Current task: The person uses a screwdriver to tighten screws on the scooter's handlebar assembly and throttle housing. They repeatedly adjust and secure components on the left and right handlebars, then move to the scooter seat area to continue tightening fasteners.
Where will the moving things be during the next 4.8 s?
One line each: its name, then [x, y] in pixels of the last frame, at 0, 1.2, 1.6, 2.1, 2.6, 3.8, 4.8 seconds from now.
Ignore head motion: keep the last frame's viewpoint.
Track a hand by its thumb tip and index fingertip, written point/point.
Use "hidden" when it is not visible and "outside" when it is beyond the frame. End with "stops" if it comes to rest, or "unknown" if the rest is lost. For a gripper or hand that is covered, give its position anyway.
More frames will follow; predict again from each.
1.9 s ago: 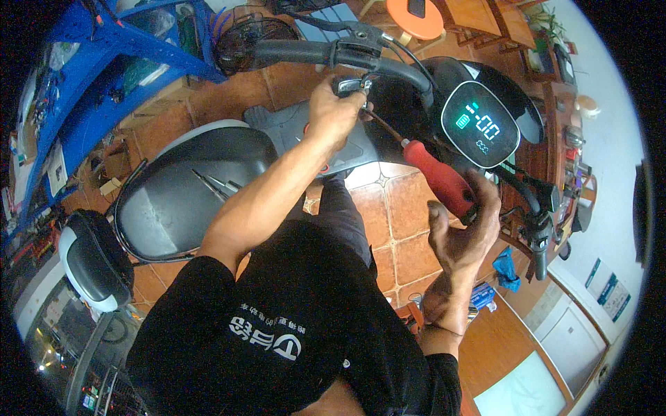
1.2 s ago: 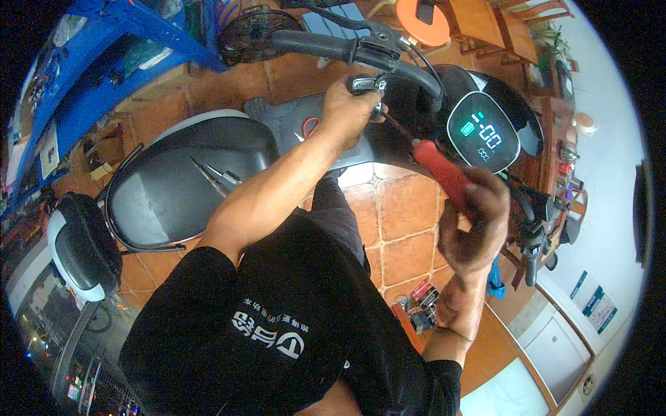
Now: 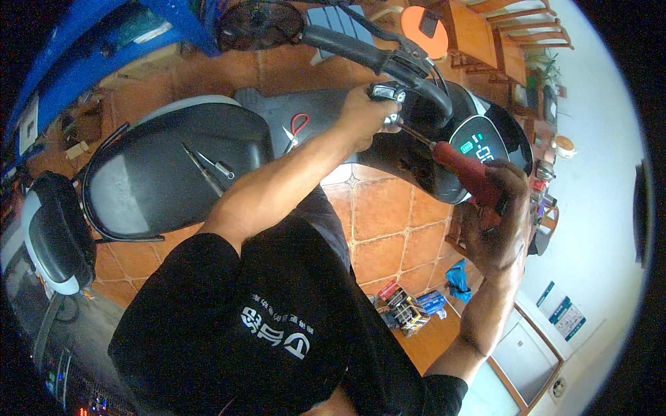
red-handled screwdriver: [456, 162] [451, 185] [446, 198] [443, 203] [440, 199] [431, 197] [454, 193]
black handlebar switch housing: [386, 95] [388, 98] [383, 96] [374, 96] [370, 91] stops
left hand: [401, 106]/[400, 97] [399, 109]/[399, 105] [394, 109]/[397, 106] [390, 107]/[391, 99] [384, 103]/[385, 92] [384, 99]/[384, 89] [386, 101]/[384, 84]
right hand: [467, 201]/[497, 168] [460, 221]/[488, 202] [454, 226]/[482, 213] [440, 232]/[474, 219] [436, 228]/[465, 217] [426, 227]/[452, 215] [453, 222]/[473, 216]

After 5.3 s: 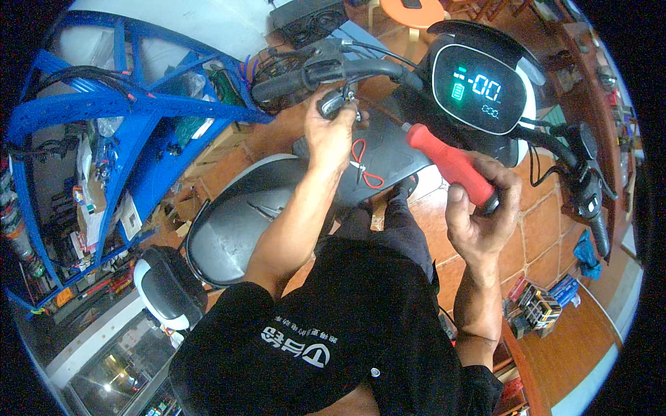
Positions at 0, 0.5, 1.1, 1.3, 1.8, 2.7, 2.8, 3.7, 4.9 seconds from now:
red-handled screwdriver: [435, 149] [442, 139] [442, 132] [441, 136] [440, 142] [437, 148] [444, 139] [447, 142] [451, 144]
left hand: [354, 102]/[345, 90] [354, 104]/[343, 90] [354, 104]/[344, 88] [355, 105]/[346, 92] [357, 110]/[350, 95] [359, 117]/[354, 105] stops
right hand: [453, 184]/[479, 164] [466, 164]/[487, 149] [474, 166]/[492, 136] [473, 172]/[491, 142] [469, 181]/[491, 146] [464, 175]/[489, 141] [470, 170]/[493, 138] [477, 177]/[500, 149] [485, 176]/[502, 158]

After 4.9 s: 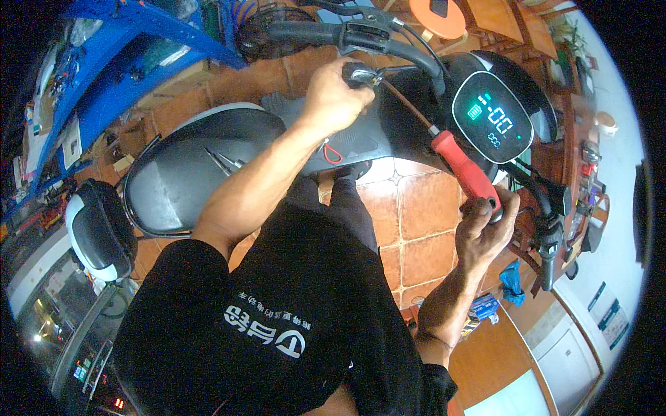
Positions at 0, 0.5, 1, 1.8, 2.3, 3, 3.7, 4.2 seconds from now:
red-handled screwdriver: [452, 154] [450, 154] [450, 155] [453, 166] [415, 198] [374, 135] [379, 130] [379, 130]
black handlebar switch housing: [360, 75] [359, 75] [359, 75] [357, 79] [355, 86] [348, 93] [352, 80] [358, 67]
left hand: [370, 92]/[369, 77] [369, 91]/[369, 77] [369, 92]/[367, 74] [371, 92]/[368, 75] [328, 68]/[370, 76] [358, 97]/[355, 89] [326, 82]/[348, 71] [345, 78]/[354, 69]
right hand: [477, 195]/[493, 185] [474, 196]/[490, 186] [462, 203]/[495, 184] [478, 210]/[498, 193] [431, 225]/[428, 219] [369, 147]/[376, 138] [373, 175]/[377, 166] [415, 133]/[416, 118]

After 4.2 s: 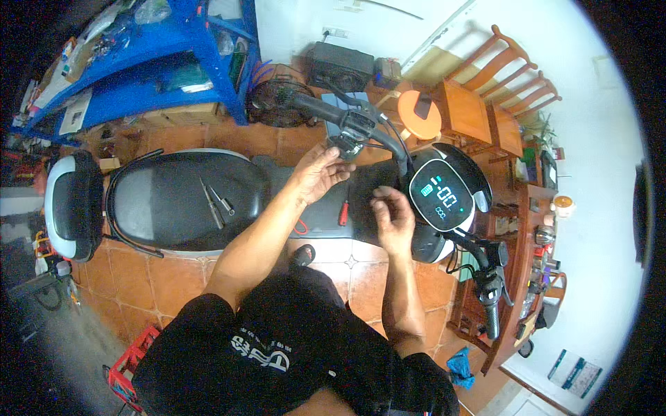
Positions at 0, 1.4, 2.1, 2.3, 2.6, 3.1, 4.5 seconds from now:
black handlebar switch housing: [346, 145] [349, 146] [350, 140] [351, 139] [355, 132] stops
left hand: [334, 150]/[342, 146] [336, 139]/[344, 148] [347, 135]/[350, 146] [348, 133]/[350, 142] [350, 126]/[351, 135] [352, 122]/[355, 129] [365, 125]/[360, 120]
right hand: [377, 203]/[380, 192] [376, 152]/[381, 125] [376, 143]/[371, 108] [371, 144]/[369, 107] [372, 145]/[371, 111] [373, 148]/[372, 110] [361, 153]/[363, 111]

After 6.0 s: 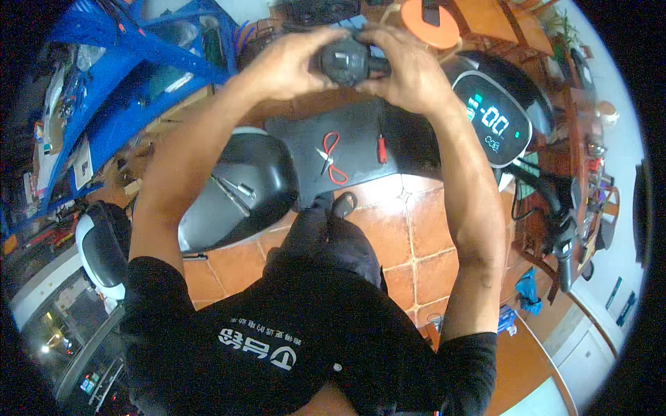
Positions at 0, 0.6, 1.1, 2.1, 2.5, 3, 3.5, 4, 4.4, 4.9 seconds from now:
left hand: [330, 81]/[346, 35] [337, 79]/[335, 34] [343, 76]/[365, 40] [391, 203]/[391, 193] [434, 218]/[429, 213] [455, 249]/[449, 250] [508, 241]/[503, 241] [505, 224]/[501, 224] [506, 214]/[500, 213] [492, 176]/[487, 177]
right hand: [369, 86]/[363, 41] [360, 208]/[360, 203] [400, 248]/[405, 240] [482, 298]/[484, 291] [531, 242]/[530, 238] [574, 154]/[576, 152] [570, 143]/[571, 138] [574, 155]/[575, 154] [574, 150]/[574, 148] [569, 134]/[571, 133]

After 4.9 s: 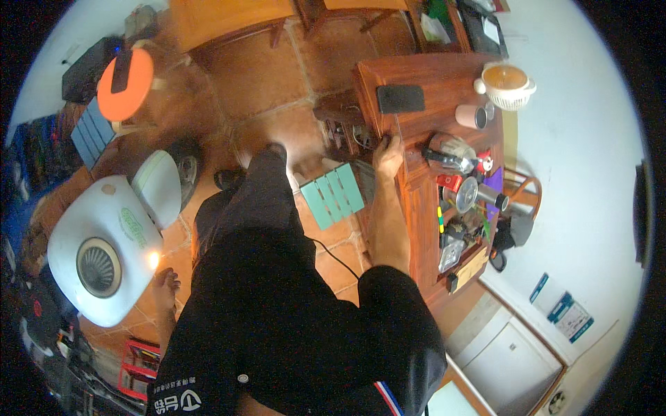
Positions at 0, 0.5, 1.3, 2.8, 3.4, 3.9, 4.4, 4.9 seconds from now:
left hand: [170, 272]/[173, 268] [191, 204]/[192, 201] [44, 264]/[46, 264] [31, 294]/[36, 291] [30, 293]/[32, 287] [30, 293]/[35, 290] [31, 295]/[38, 291] [27, 305]/[34, 300]
right hand: [390, 138]/[396, 135] [383, 125]/[384, 122] [46, 222]/[50, 227] [30, 291]/[28, 293] [32, 293]/[29, 288] [32, 294]/[30, 288] [58, 236]/[61, 237] [40, 292]/[43, 295]

